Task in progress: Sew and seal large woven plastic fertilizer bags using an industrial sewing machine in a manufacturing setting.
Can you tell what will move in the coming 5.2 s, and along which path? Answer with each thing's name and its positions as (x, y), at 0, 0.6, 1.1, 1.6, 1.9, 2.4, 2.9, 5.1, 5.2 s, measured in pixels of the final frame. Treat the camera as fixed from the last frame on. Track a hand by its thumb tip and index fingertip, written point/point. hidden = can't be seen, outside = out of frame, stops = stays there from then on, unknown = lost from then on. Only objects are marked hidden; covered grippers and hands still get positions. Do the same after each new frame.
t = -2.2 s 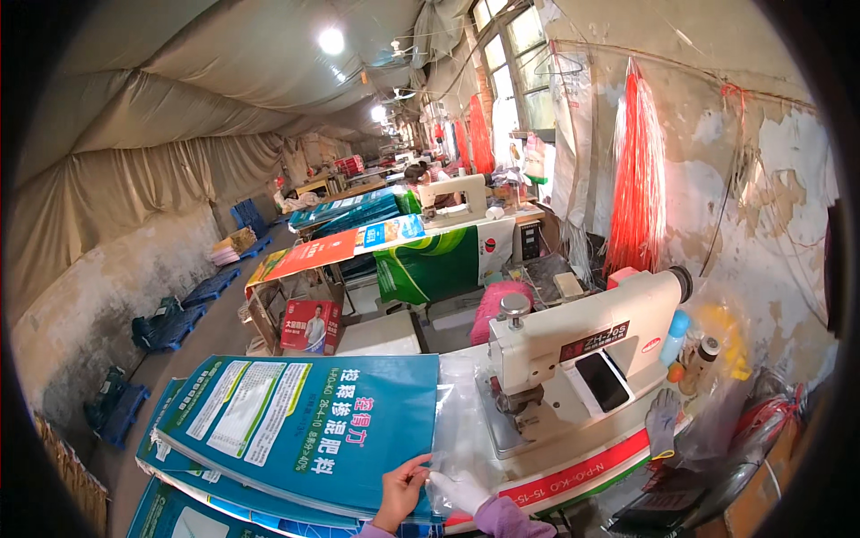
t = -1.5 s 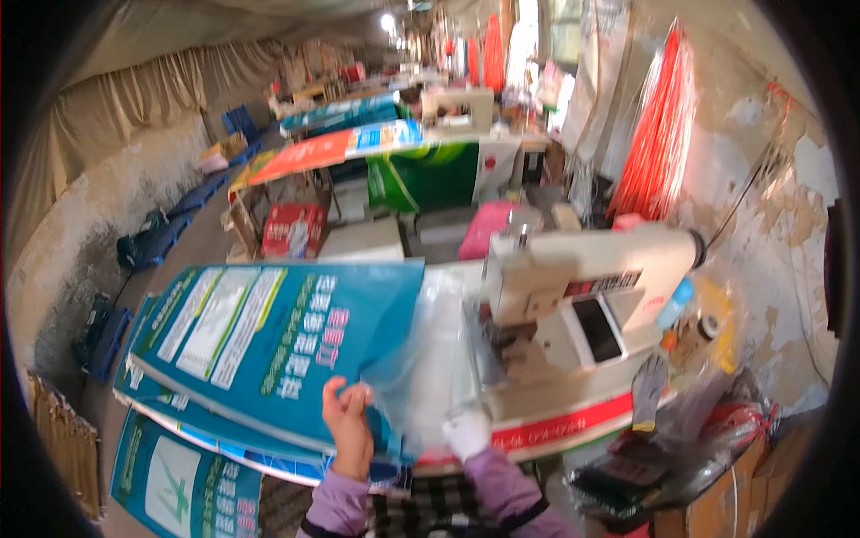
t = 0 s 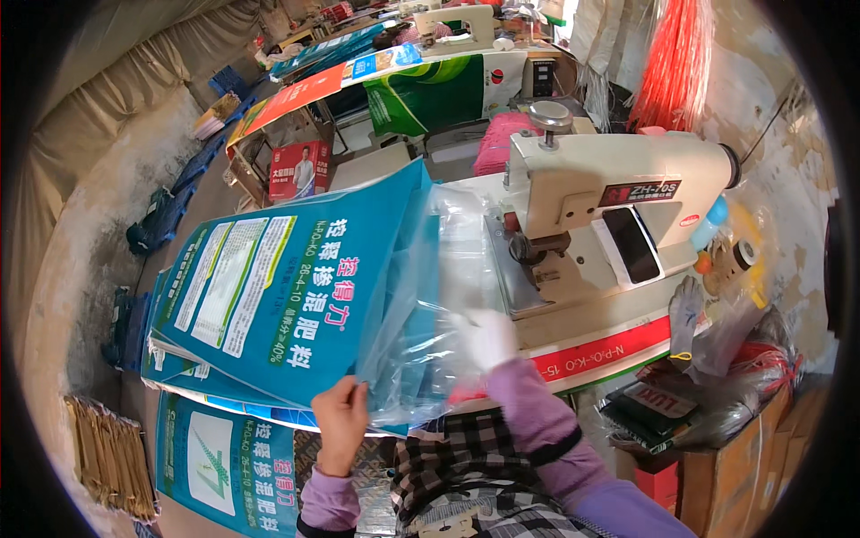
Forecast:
teal fertilizer bag with clear liner: (293, 293) (300, 324) (305, 317) (301, 324) (292, 329) (370, 277) (399, 294) (415, 272) (419, 275)
left hand: (361, 385)/(362, 385) (338, 473)/(337, 460) (335, 486)/(336, 477) (333, 491)/(331, 490) (268, 466)/(263, 452) (463, 230)/(481, 227) (479, 256)/(489, 257) (478, 353)/(469, 336) (502, 394)/(472, 380)
right hand: (445, 324)/(459, 331) (428, 318)/(435, 308) (471, 308)/(513, 273) (479, 308)/(477, 295) (419, 324)/(397, 318) (533, 418)/(529, 406) (528, 431)/(539, 405) (510, 403)/(503, 368) (510, 398)/(503, 364)

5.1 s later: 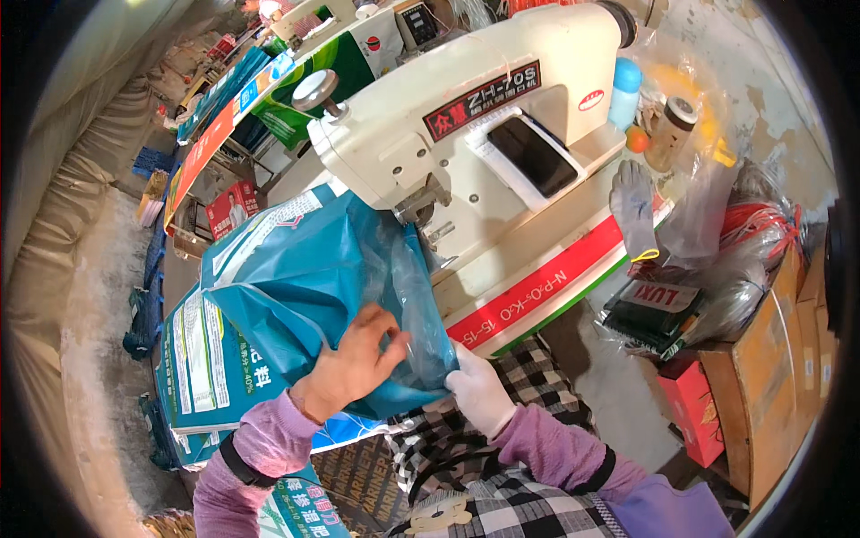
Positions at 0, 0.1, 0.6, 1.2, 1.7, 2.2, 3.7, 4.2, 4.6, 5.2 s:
teal fertilizer bag with clear liner: (302, 289) (304, 292) (302, 290) (294, 274) (291, 273) (323, 301) (277, 274) (286, 324) (310, 335) (287, 331)
left hand: (393, 339)/(383, 324) (430, 372)/(400, 367) (379, 360)/(383, 377) (375, 354)/(377, 360) (406, 390)/(401, 370) (432, 441)/(432, 429) (368, 323)/(350, 317) (407, 449)/(407, 441) (461, 463)/(451, 457) (475, 388)/(486, 376)
right hand: (448, 377)/(432, 342) (444, 372)/(429, 339) (415, 358)/(410, 343) (405, 356)/(411, 317) (404, 380)/(400, 336) (427, 326)/(436, 304) (428, 282)/(435, 256) (421, 385)/(409, 364) (482, 421)/(468, 384) (467, 356)/(459, 313)

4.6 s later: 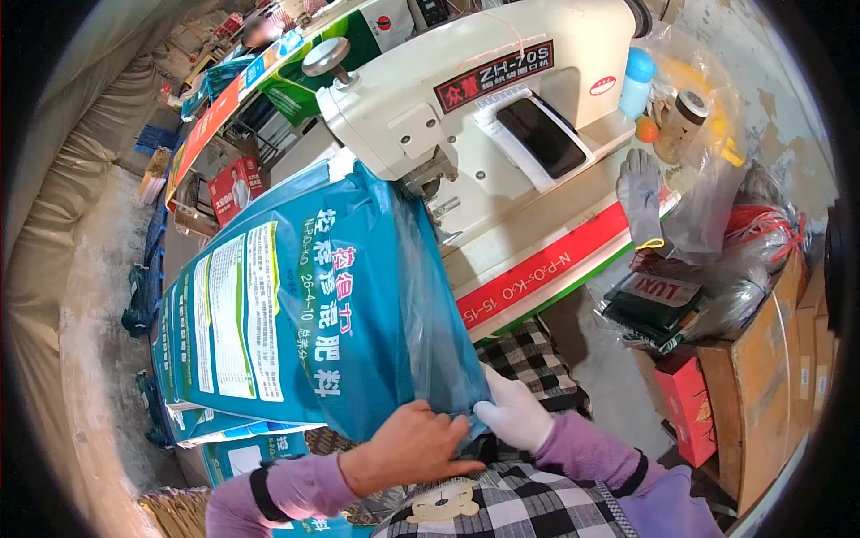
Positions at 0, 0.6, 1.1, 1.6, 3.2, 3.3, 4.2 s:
teal fertilizer bag with clear liner: (309, 307) (286, 303) (295, 298) (277, 244) (273, 298) (283, 291) (311, 303)
left hand: (457, 444)/(447, 437) (474, 367)/(486, 355) (426, 322)/(431, 301) (357, 342)/(370, 325) (193, 332)/(200, 324) (260, 303)/(265, 260) (397, 281)/(400, 261)
right hand: (480, 401)/(467, 363) (466, 336)/(460, 291) (467, 343)/(469, 290) (454, 289)/(448, 248) (467, 390)/(461, 373) (450, 402)/(448, 385) (417, 283)/(431, 260)

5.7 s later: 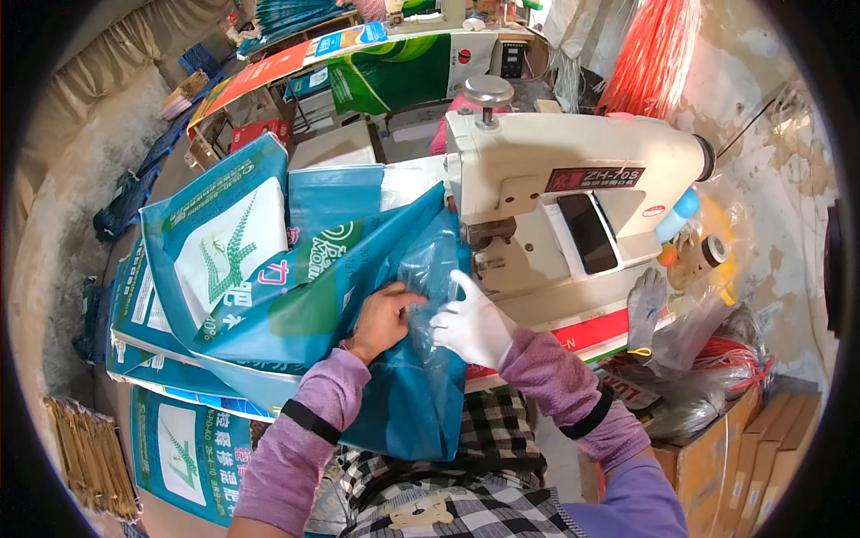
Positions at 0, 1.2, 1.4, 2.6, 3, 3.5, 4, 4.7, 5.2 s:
teal fertilizer bag with clear liner: (316, 289) (314, 303) (316, 263) (198, 332) (196, 346) (186, 374) (230, 475) (93, 471) (93, 471)
left hand: (402, 316)/(424, 299) (438, 284)/(436, 260) (350, 373)/(336, 303) (283, 288)/(275, 273) (270, 414)/(233, 392) (288, 495)/(297, 493) outside (221, 436)/(197, 396) (331, 314)/(321, 287)
right hand: (444, 339)/(446, 338) (476, 419)/(494, 421) (449, 400)/(467, 389) (340, 304)/(348, 304) (331, 321)/(317, 290) (322, 338)/(306, 327) (349, 409)/(331, 401) unknown

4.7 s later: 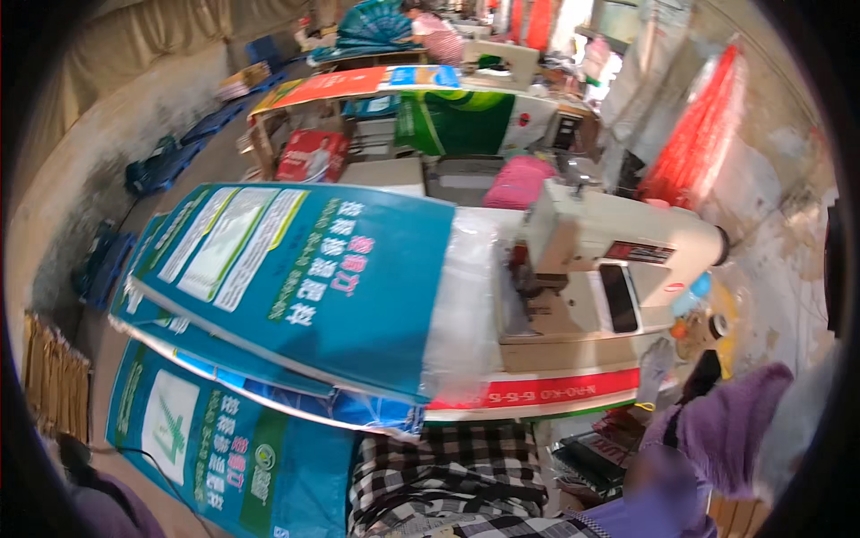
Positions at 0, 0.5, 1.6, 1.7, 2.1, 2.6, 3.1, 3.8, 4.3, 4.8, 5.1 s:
left hand: (266, 413)/(250, 367) (386, 326)/(381, 299) (336, 350)/(316, 312) (435, 375)/(431, 339) (431, 343)/(426, 343) (434, 361)/(433, 357) (442, 343)/(446, 329) (429, 318)/(428, 314) (414, 353)/(407, 330) (377, 329)/(355, 320) (364, 333)/(344, 328)

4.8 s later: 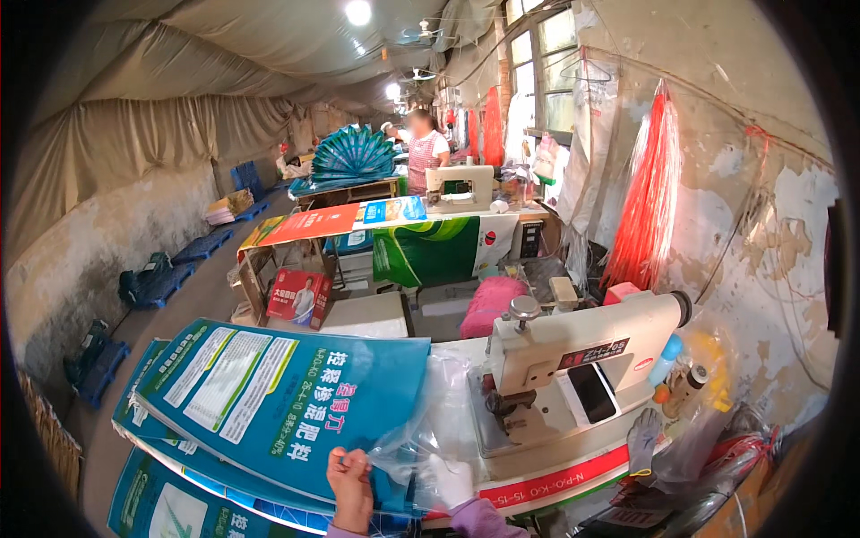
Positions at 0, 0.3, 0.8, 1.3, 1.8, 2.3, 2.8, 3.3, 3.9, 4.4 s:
teal fertilizer bag with clear liner: (293, 397) (297, 398) (306, 403) (304, 404) (290, 411) (293, 420) (293, 427) (305, 424) (317, 423) (307, 425)
left hand: (371, 458)/(350, 452) (359, 462)/(341, 459) (382, 485)/(380, 480) (381, 484)/(372, 482) outside/(298, 537) outside (311, 531)/(299, 537) (289, 516)/(288, 523) outside outside
right hand: (431, 458)/(421, 471) (414, 470)/(430, 451) (390, 479)/(393, 474) (392, 486)/(376, 489) (360, 474)/(354, 458) (430, 441)/(461, 407) (344, 456)/(360, 452) (483, 472)/(482, 462) (472, 430)/(496, 411) (453, 436)/(456, 433)

